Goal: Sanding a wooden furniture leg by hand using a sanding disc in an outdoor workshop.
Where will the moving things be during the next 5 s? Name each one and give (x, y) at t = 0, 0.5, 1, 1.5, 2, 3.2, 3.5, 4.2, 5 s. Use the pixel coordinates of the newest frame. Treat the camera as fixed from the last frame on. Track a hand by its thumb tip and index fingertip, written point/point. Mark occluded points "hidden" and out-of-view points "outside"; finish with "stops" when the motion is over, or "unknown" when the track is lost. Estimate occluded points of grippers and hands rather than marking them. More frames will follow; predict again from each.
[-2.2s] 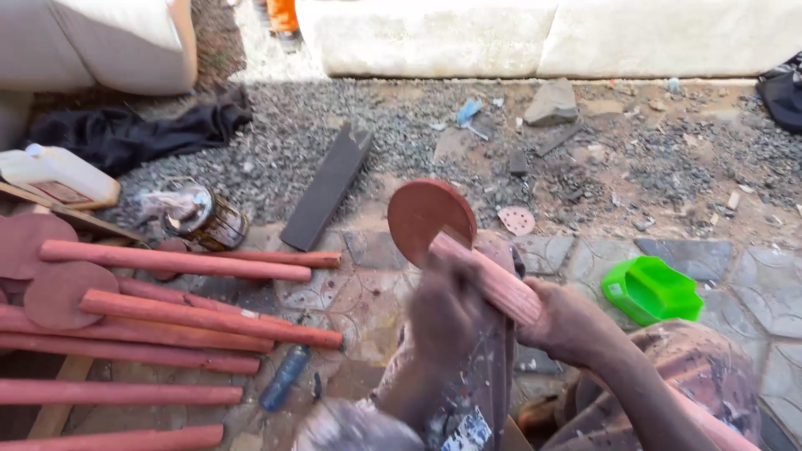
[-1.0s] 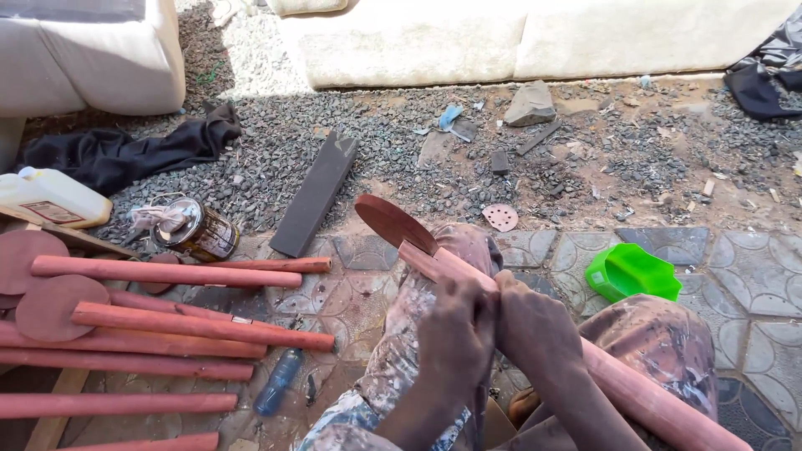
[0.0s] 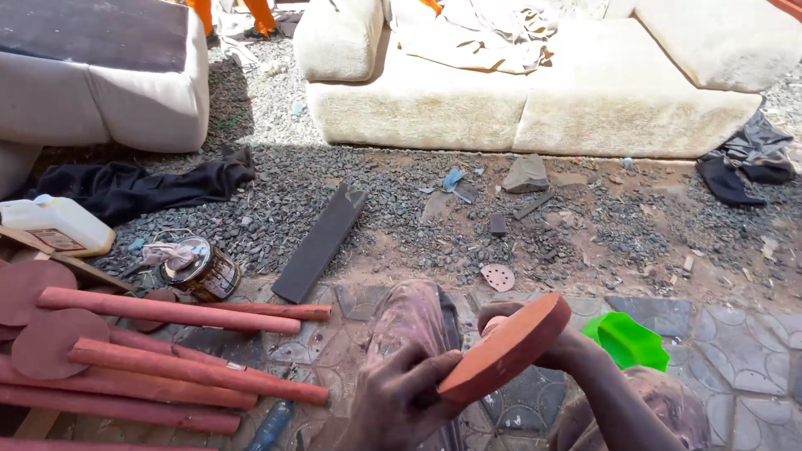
reddish wooden furniture leg with round disc end: (504, 347) (576, 386) (556, 355) (572, 348) (581, 331) (544, 370) (556, 323) (564, 309) (554, 318)
dark folded sandpaper piece: (403, 390) (441, 372) (484, 352) (540, 385) (542, 370) (575, 312) (560, 350) (543, 350) (553, 321)
left hand: (461, 397)/(460, 359) (537, 425)/(539, 391) (537, 326)/(534, 292) (571, 356)/(555, 317) (546, 320)/(541, 317) (596, 289)/(560, 271) (572, 311)/(545, 298) (565, 322)/(539, 300) (577, 307)/(541, 286)
right hand: (495, 331)/(483, 313) (528, 415)/(514, 395) (579, 402)/(579, 389) (577, 328)/(571, 334) (599, 281)/(585, 295) (617, 261)/(568, 287) (596, 249)/(554, 282) (576, 237)/(560, 267) (570, 247)/(551, 281)

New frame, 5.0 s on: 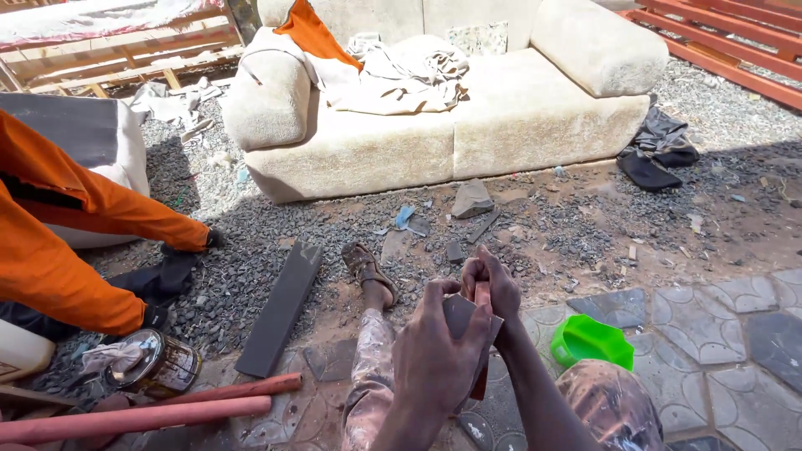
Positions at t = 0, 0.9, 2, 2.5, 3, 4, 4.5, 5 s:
reddish wooden furniture leg with round disc end: (482, 319) (489, 375) (531, 335) (503, 332) (505, 333) (513, 361) (529, 346) (516, 348)
dark folded sandpaper piece: (469, 326) (455, 361) (501, 354) (480, 353) (478, 344) (443, 378) (503, 337) (468, 362)
left hand: (485, 308)/(455, 293) (492, 325)/(462, 305) (501, 308)/(496, 306) (480, 311)/(474, 315) (472, 298)/(465, 311) (435, 335)/(444, 319) (494, 313)/(506, 296) (472, 351)/(478, 338)
right hand: (485, 249)/(473, 284) (490, 258)/(454, 286) (509, 357)/(504, 334) (479, 355)/(480, 347) (486, 356)/(488, 319) (533, 381)/(526, 338) (511, 369)/(505, 346) (522, 363)/(515, 344)

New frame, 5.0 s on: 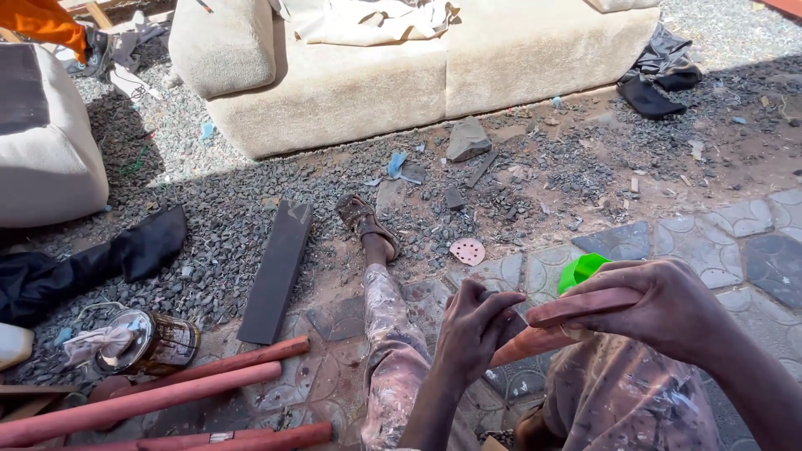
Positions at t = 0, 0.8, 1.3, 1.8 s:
reddish wooden furniture leg with round disc end: (570, 311) (583, 332) (578, 331) (560, 295)
dark folded sandpaper piece: (511, 328) (550, 317) (515, 340) (556, 270)
left hand: (514, 315)/(521, 301) (540, 269)/(562, 274) (490, 282)/(529, 285) (532, 230)/(526, 253)
right hand: (578, 326)/(567, 306) (573, 352)/(557, 333) (594, 344)/(583, 319) (547, 314)/(557, 307)

